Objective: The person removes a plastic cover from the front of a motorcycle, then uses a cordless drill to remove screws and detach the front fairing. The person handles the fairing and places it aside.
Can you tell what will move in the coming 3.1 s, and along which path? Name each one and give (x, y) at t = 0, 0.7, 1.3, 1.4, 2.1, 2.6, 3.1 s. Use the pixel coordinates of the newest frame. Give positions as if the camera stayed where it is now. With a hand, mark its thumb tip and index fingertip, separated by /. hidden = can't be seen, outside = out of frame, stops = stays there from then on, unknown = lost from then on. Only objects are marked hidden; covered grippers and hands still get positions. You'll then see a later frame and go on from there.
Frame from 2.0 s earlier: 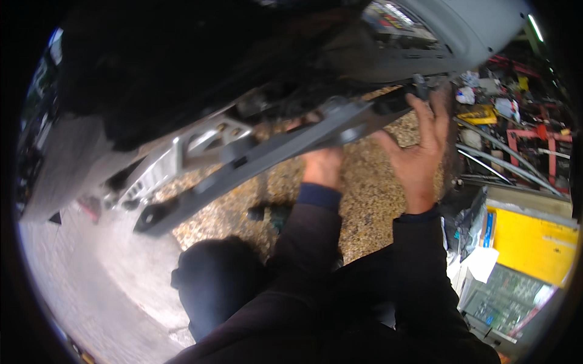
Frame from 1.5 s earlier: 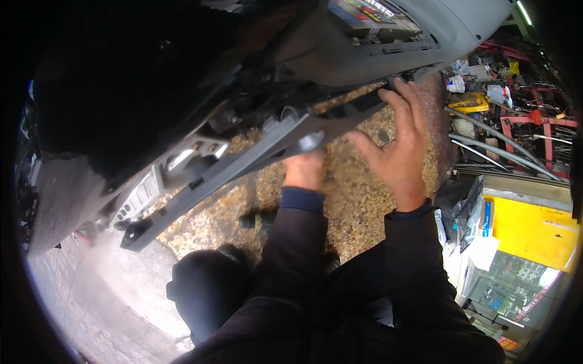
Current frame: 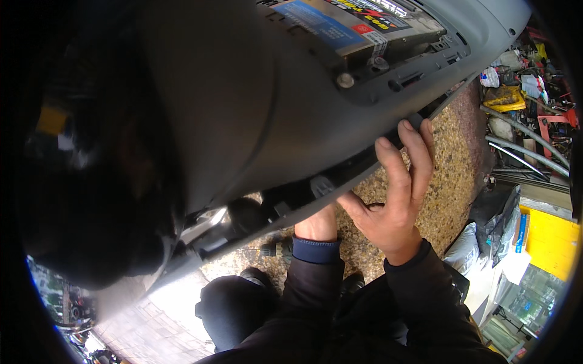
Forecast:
long grey plastic fairing panel: (296, 213) (285, 198) (281, 204) (278, 198) (280, 192) (278, 156) (278, 168)
left hand: (283, 163)/(295, 144) (263, 164)/(282, 142) (151, 257)/(143, 216) (149, 242)/(152, 212) (149, 243)/(151, 212) (145, 248)/(145, 208) (147, 240)/(155, 208)
right hand: (338, 185)/(381, 140) (337, 180)/(377, 131) (270, 177)/(305, 97) (269, 175)/(302, 97) (252, 183)/(281, 93) (415, 35)/(412, 33) (384, 101)/(388, 63)

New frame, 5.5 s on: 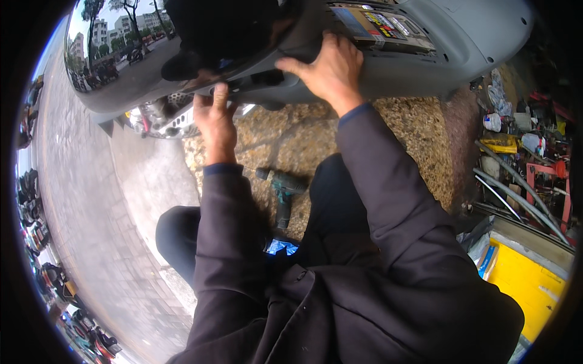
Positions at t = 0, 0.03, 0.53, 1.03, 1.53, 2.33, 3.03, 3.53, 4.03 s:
long grey plastic fairing panel: (299, 91) (297, 91) (309, 86) (312, 77) (309, 73) (290, 93) (281, 96) (287, 94) (307, 80)
left hand: (219, 82)/(214, 79) (219, 81)/(214, 79) (205, 84)/(208, 86) (212, 83)/(214, 78) (207, 86)/(210, 82) (207, 80)/(215, 86) (184, 80)/(197, 71) stops
right hand: (278, 66)/(326, 31) (278, 65)/(326, 31) (291, 60)/(330, 29) (258, 131)/(280, 119) (264, 99)/(287, 90) (258, 91)/(283, 87) (249, 83)/(258, 80) (255, 81)/(264, 81) (249, 123)/(260, 117)

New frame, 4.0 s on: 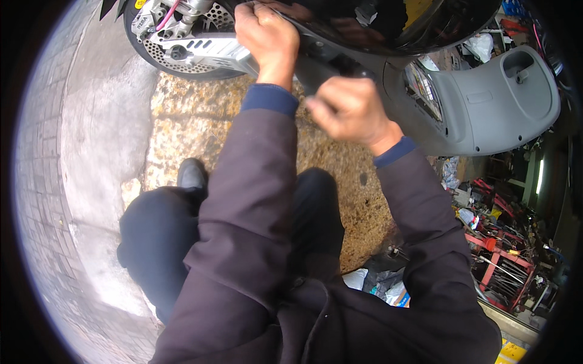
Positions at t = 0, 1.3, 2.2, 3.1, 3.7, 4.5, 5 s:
long grey plastic fairing panel: (373, 96) (363, 94) (372, 93) (360, 94) (361, 101) (363, 111) (363, 113)
teal cordless drill: (268, 180) (268, 180) (268, 180) (268, 180) (250, 181) (323, 189) (323, 181)
left hand: (257, 7)/(265, 7) (254, 5)/(270, 3) outside (295, 37)/(293, 21) (297, 47)/(305, 31) (301, 49)/(314, 29) (302, 49)/(314, 31)
right hand: (309, 100)/(324, 102) (353, 59)/(363, 72) (358, 59)/(404, 55) (295, 146)/(301, 151) (233, 192)/(247, 191) (293, 181)/(305, 172) (291, 163)/(302, 158)

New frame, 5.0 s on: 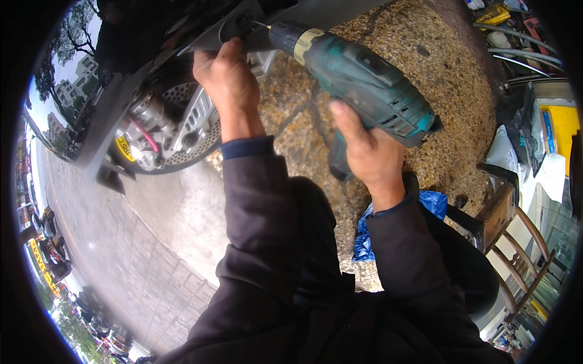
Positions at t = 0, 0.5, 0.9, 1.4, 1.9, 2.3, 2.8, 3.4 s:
long grey plastic fairing panel: (332, 8) (330, 7) (325, 9) (324, 8) outside outside outside (326, 0)
teal cordless drill: (363, 87) (360, 84) (355, 82) (359, 76) (343, 91) (348, 81) (353, 88) (355, 93)
right hand: (330, 105)/(336, 90) (325, 111)/(334, 91) (324, 111)/(331, 93) (340, 96)/(340, 89) (314, 125)/(314, 109) (314, 122)/(316, 104) (315, 132)/(313, 114) (313, 130)/(313, 118)

